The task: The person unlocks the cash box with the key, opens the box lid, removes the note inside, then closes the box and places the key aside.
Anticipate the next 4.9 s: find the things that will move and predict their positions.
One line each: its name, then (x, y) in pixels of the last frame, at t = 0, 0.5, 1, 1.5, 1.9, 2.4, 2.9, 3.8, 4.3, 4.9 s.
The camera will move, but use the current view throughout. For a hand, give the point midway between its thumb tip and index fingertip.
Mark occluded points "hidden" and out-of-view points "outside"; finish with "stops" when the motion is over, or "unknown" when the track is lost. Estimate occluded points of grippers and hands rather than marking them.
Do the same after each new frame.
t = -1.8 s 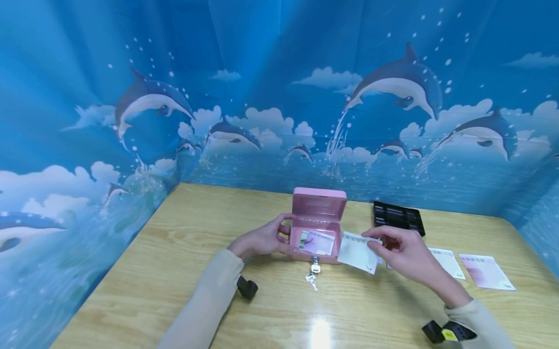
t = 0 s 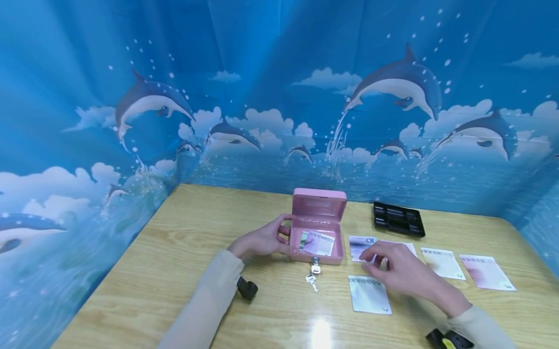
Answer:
purple banknote: (319, 243) (319, 243) (319, 243) (317, 243) (317, 243) (320, 242) (319, 246) (332, 240) (346, 245) (356, 254)
right hand: (361, 265) (343, 244) (331, 238) (321, 238) (320, 238) (322, 234) (323, 245) (340, 231) (353, 236) (361, 246)

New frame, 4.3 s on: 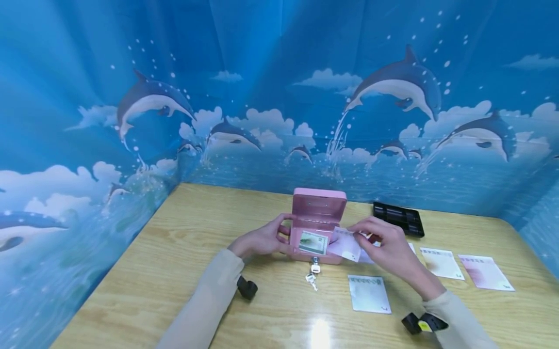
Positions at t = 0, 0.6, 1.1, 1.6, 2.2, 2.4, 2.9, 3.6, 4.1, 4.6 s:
purple banknote: (346, 244) (355, 253) (366, 266) (380, 272) (400, 288) (406, 294) (415, 299) (418, 286) stops
right hand: (352, 235) (361, 246) (368, 256) (382, 261) (399, 276) (405, 281) (409, 286) (402, 276) (362, 246) (330, 235)

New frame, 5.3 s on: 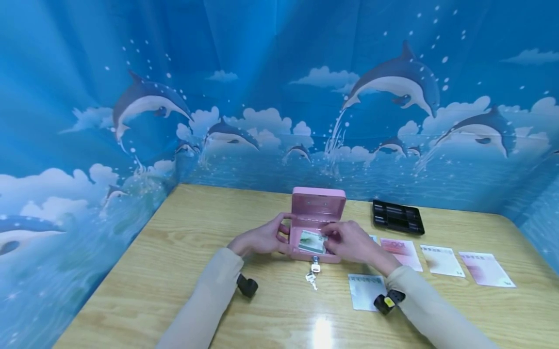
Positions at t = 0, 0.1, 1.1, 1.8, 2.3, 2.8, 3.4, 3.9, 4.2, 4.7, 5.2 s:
dark green banknote: (313, 241) (313, 241) (308, 242) (316, 241) (317, 242) (320, 242) (325, 237) (331, 239) (337, 243) (351, 250) (376, 263)
right hand: (323, 239) (323, 239) (319, 241) (322, 239) (318, 243) (322, 242) (325, 231) (333, 231) (339, 235) (353, 241) (375, 250)

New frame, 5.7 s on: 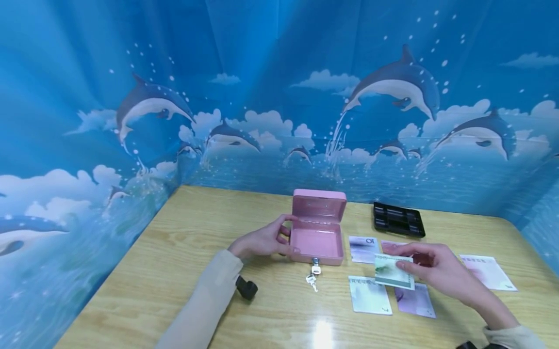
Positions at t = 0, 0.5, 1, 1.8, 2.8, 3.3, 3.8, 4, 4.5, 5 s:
dark green banknote: (394, 271) (416, 280) (435, 293) (456, 307) stops
right hand: (393, 259) (414, 268) (432, 280) (450, 292) (451, 293) (451, 286) (437, 255) (432, 245) (420, 227) (406, 218)

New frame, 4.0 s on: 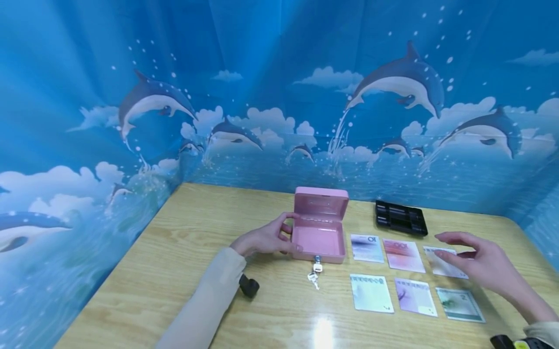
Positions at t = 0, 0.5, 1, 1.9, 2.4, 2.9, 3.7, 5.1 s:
black plastic coin tray: (401, 218) (401, 218) (401, 218) (399, 218) (396, 221) (396, 222) (384, 228) (341, 238)
right hand: (434, 244) (422, 226) (408, 217) (402, 222) (399, 224) (398, 224) (387, 233) (346, 240)

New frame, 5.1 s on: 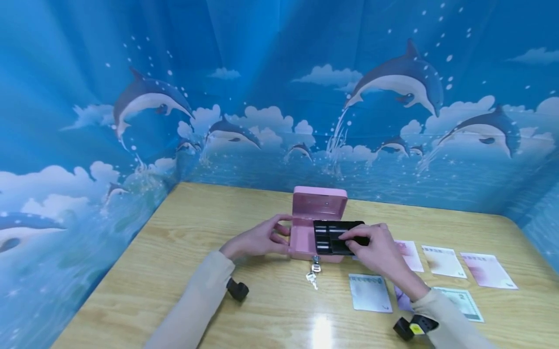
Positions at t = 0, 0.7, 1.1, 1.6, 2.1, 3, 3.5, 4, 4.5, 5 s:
black plastic coin tray: (340, 238) (318, 235) stops
pink cash box with hinged lid: (318, 223) (318, 223) (318, 223) (318, 223) (318, 223) (317, 225) (317, 227) (318, 230) (318, 234) (317, 236)
left hand: (292, 234) (292, 234) (292, 234) (292, 233) (287, 202) (297, 191) (296, 200) (296, 206) (296, 218) (296, 233)
right hand: (344, 240) (322, 235) (319, 238) (322, 239) (350, 204) (345, 194) (344, 203) (344, 209) (344, 221) (341, 237)

